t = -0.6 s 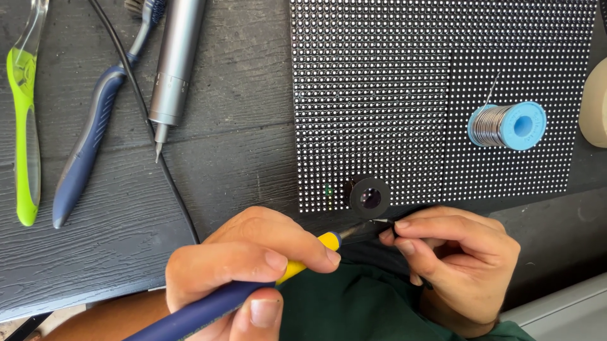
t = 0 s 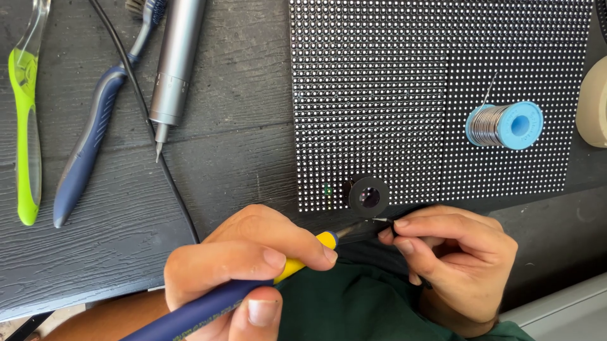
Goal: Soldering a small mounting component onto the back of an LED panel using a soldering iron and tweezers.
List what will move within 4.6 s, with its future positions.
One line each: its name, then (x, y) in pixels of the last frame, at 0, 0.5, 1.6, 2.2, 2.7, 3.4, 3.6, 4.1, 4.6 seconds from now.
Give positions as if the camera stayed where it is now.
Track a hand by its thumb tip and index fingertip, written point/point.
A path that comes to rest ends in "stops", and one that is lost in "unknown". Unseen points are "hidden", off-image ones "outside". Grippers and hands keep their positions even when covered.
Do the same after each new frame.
blue and yellow soldering iron: (288, 268) (278, 324) outside outside hidden outside (118, 321) (196, 275) (183, 269)
black curved tweezers: (395, 232) (421, 251) hidden hidden outside (405, 194) (381, 154) (380, 133) (512, 210)
small black magnifying loupe: (368, 196) (368, 196) (368, 196) (368, 196) (368, 196) (346, 172) (333, 143) (330, 133) (325, 129)
left hand: (262, 288)/(273, 267) outside/(261, 309) outside outside unknown
right hand: (399, 236)/(401, 227) (431, 258)/(434, 245) outside outside outside (344, 234)/(323, 172) (327, 192)/(307, 131) (338, 159)/(317, 106) (515, 225)/(500, 162)

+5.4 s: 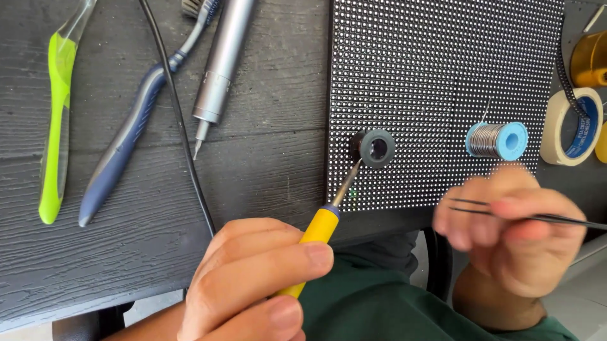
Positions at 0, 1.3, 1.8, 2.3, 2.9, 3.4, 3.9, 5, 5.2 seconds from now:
blue and yellow soldering iron: (300, 270) (304, 276) (306, 277) (310, 283) (317, 286) (323, 291) (296, 314) (286, 309) (287, 302)
black curved tweezers: (541, 218) (463, 188) (460, 184) (469, 178) (443, 157) (446, 154) (452, 159) (452, 158) (449, 155)
left hand: (280, 320)/(287, 304) (287, 323)/(295, 310) (291, 322)/(299, 309) (298, 325)/(316, 276) (323, 300)/(332, 289) (318, 319)/(343, 291) outside outside outside/(298, 293)
right hand: (527, 236)/(495, 209) (434, 184)/(412, 184) (429, 177)/(409, 180) (436, 179)/(411, 182) (419, 165)/(393, 166) (415, 171)/(384, 166) (422, 186)/(384, 177) (421, 181)/(388, 172) (417, 176)/(386, 169)

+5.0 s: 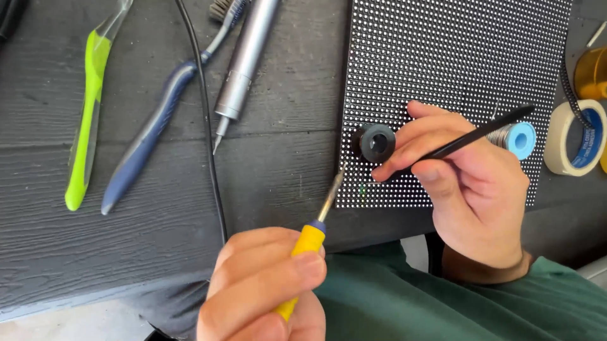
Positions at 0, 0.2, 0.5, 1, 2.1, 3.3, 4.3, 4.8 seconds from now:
blue and yellow soldering iron: (297, 279) (296, 277) (297, 277) (297, 278) (329, 284) (357, 275) (359, 267) (359, 267)
left hand: (276, 325)/(277, 307) (264, 313)/(306, 271) (297, 263)/(313, 267) (285, 284)/(312, 271) (339, 287)/(348, 282) (358, 261)/(375, 270) (362, 249)/(373, 257) (361, 249)/(372, 258)

